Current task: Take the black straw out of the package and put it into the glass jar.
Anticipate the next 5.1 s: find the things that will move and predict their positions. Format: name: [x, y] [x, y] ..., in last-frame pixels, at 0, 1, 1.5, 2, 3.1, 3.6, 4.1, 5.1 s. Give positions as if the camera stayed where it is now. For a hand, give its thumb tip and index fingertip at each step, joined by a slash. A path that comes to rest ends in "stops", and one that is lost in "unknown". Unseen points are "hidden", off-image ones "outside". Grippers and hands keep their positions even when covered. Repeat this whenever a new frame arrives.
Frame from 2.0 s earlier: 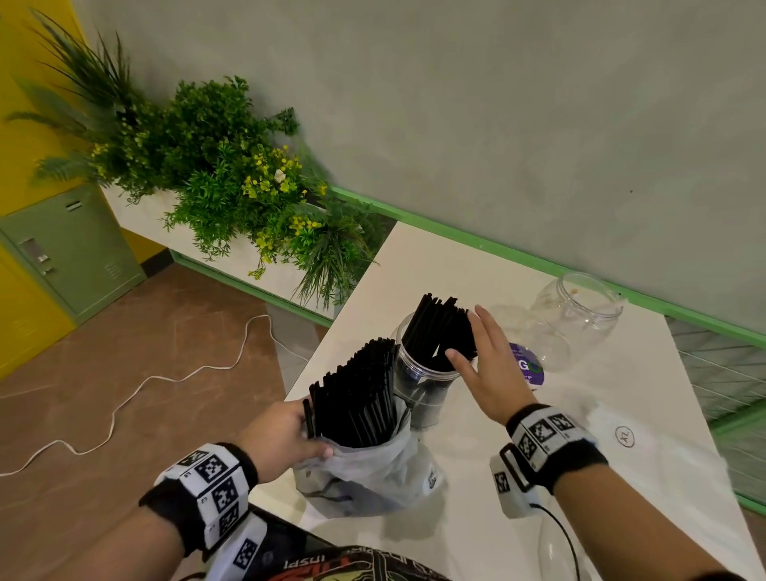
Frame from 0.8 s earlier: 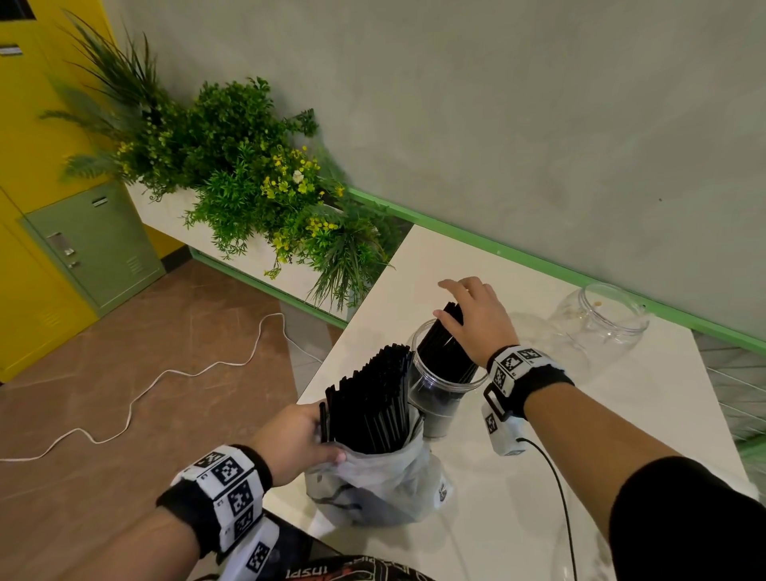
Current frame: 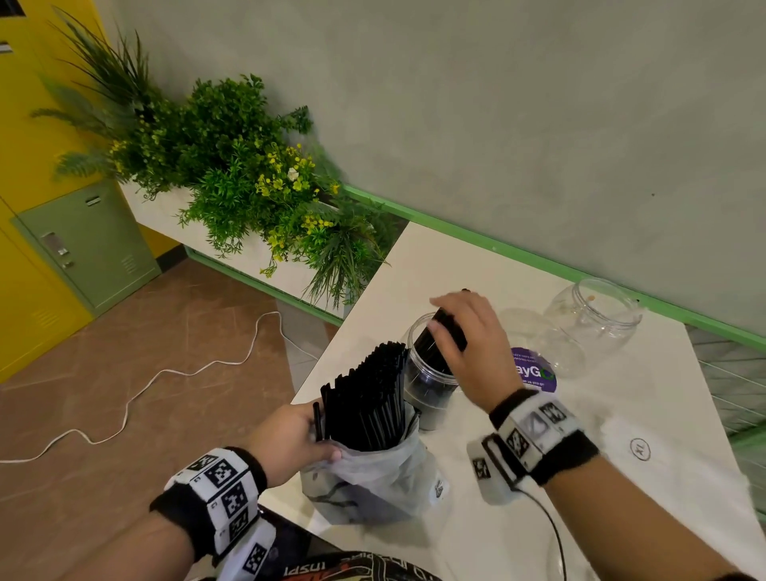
plastic package of black straws: [371, 443] [364, 427] [367, 429] [377, 427] [383, 427] [377, 427] stops
bunch of black straws: hidden hidden [405, 417] [435, 392] [541, 302] [518, 320] [445, 335] [448, 335]
left hand: [337, 452]/[346, 421] [355, 456]/[348, 428] [362, 461]/[354, 419] [361, 451]/[360, 404] [362, 446]/[358, 405] [358, 451]/[352, 413] [360, 452]/[353, 419] [359, 454]/[351, 426]
right hand: [434, 321]/[433, 303] [376, 457]/[394, 381] [371, 442]/[392, 411] [410, 376]/[419, 381] [588, 245]/[648, 213] [560, 284]/[609, 269] [441, 314]/[454, 297] [468, 354]/[455, 334]

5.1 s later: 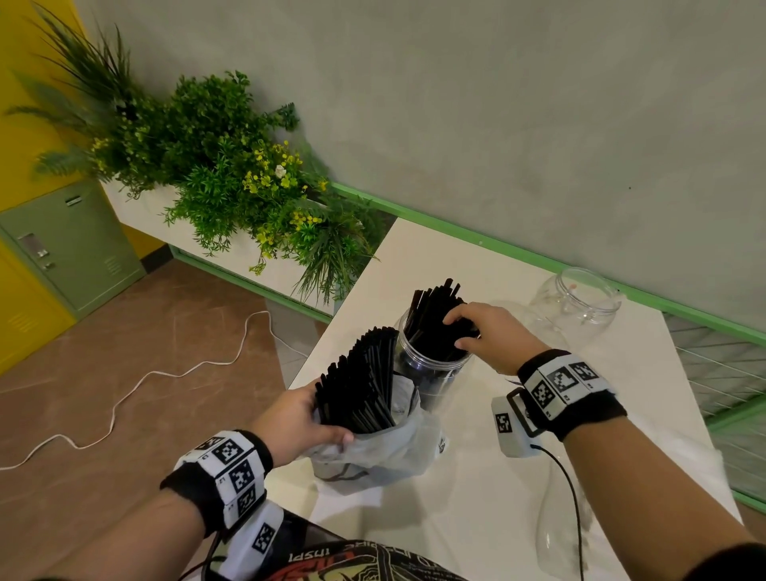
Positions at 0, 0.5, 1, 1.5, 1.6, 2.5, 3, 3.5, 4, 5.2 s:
left hand: [353, 439]/[345, 412] [355, 439]/[346, 410] [360, 443]/[350, 412] [359, 440]/[349, 407] [358, 438]/[349, 403] [358, 438]/[347, 401] [361, 440]/[346, 400] [354, 434]/[345, 400] [352, 433]/[343, 400] [353, 430]/[348, 382]
right hand: [457, 341]/[444, 322] [482, 316]/[464, 299] [419, 349]/[412, 307] [416, 302]/[407, 279] [415, 308]/[404, 295] [425, 285]/[424, 280] [443, 336]/[452, 296] [412, 303]/[426, 290] [414, 287]/[428, 271] [361, 430]/[382, 364]

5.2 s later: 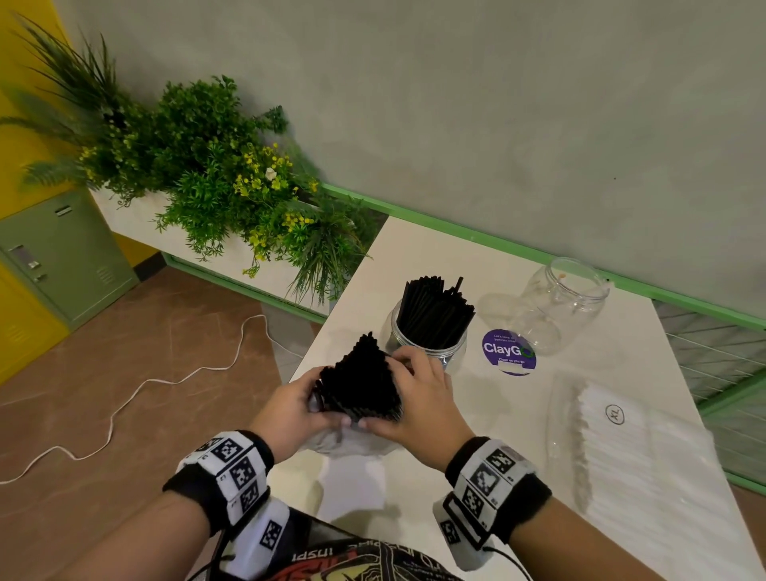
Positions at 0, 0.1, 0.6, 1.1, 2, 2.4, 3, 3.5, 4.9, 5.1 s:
plastic package of black straws: [357, 401] [354, 403] [347, 404] [351, 402] [366, 402] [367, 404] [373, 403] [372, 406] [370, 403] [373, 399]
bunch of black straws: hidden hidden hidden [389, 392] [411, 358] [438, 323] [500, 288] [470, 294] [434, 319] hidden
right hand: [358, 421]/[376, 357] [352, 417]/[369, 360] [351, 424]/[366, 370] [355, 413]/[378, 384] [393, 337]/[396, 340] [442, 281]/[446, 260] [542, 231]/[572, 212] [508, 250]/[529, 235] [451, 305]/[438, 297] [442, 321]/[437, 308]

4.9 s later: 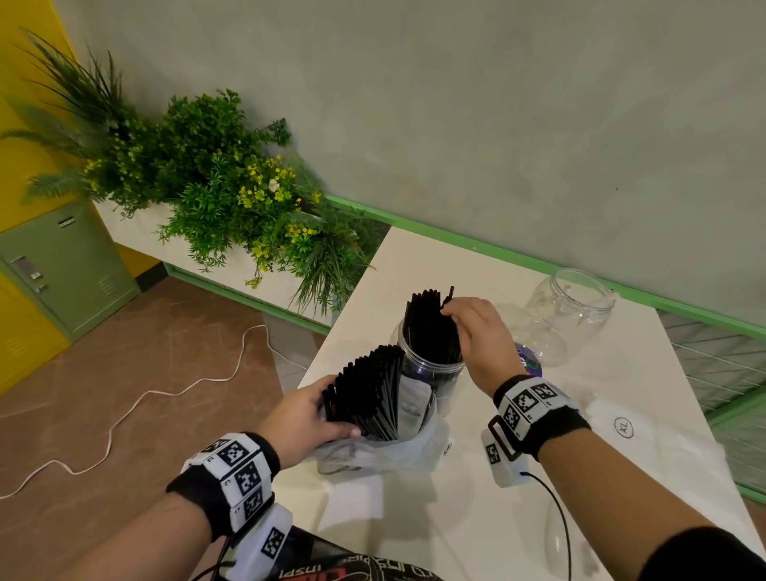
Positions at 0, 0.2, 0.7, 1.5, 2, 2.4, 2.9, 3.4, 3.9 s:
right hand: [458, 318]/[445, 309] [449, 334]/[443, 320] [477, 322]/[474, 302] [449, 295]/[454, 280] [443, 345]/[455, 301] [398, 330]/[401, 284] [416, 296]/[420, 275] [423, 292]/[426, 267] [363, 439]/[391, 341]

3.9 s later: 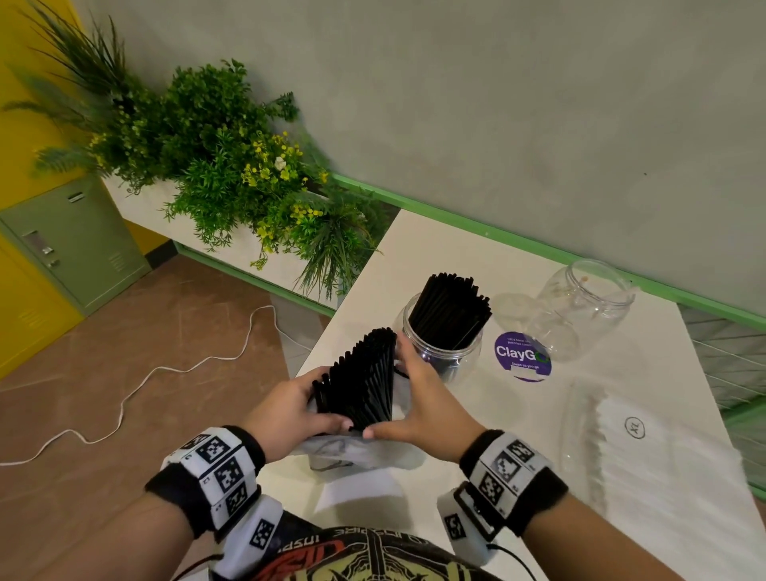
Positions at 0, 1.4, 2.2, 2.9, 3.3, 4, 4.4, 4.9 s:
plastic package of black straws: [360, 407] [373, 407] [375, 406] stops
bunch of black straws: hidden [434, 351] [452, 322] [519, 296] [514, 275] [458, 293] [455, 304] [456, 324]
left hand: [350, 430]/[349, 388] [361, 403]/[358, 364] stops
right hand: [358, 433]/[392, 331] [422, 329]/[445, 288] [460, 284]/[483, 225] [564, 247]/[634, 203] [556, 231]/[630, 191] [466, 271]/[490, 228] [453, 290]/[456, 263] [445, 318]/[448, 291]

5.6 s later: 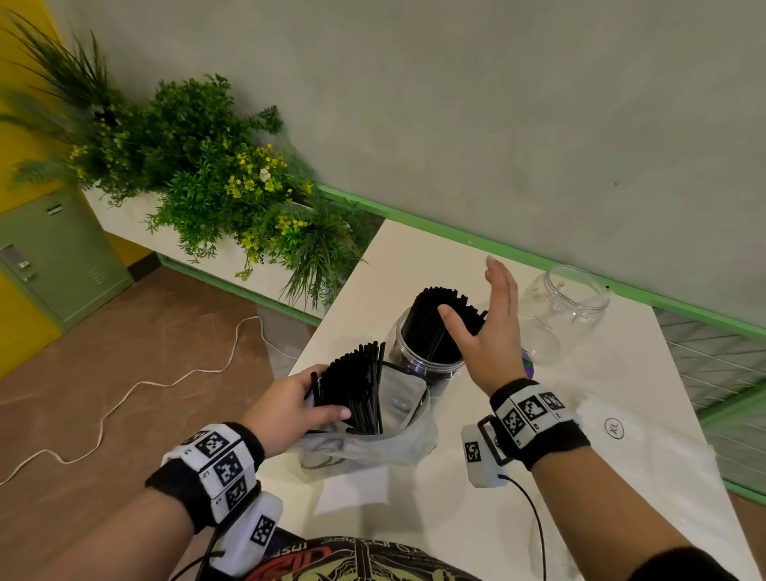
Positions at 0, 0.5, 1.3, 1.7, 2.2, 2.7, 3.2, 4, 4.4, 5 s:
right hand: [445, 304]/[486, 263] [446, 325]/[434, 300] [402, 303]/[412, 305] [403, 296]/[410, 283] [433, 338]/[471, 285] [412, 326]/[438, 294] [454, 299]/[460, 290] [408, 291]/[424, 277] [407, 295]/[408, 270] [401, 304]/[404, 302]

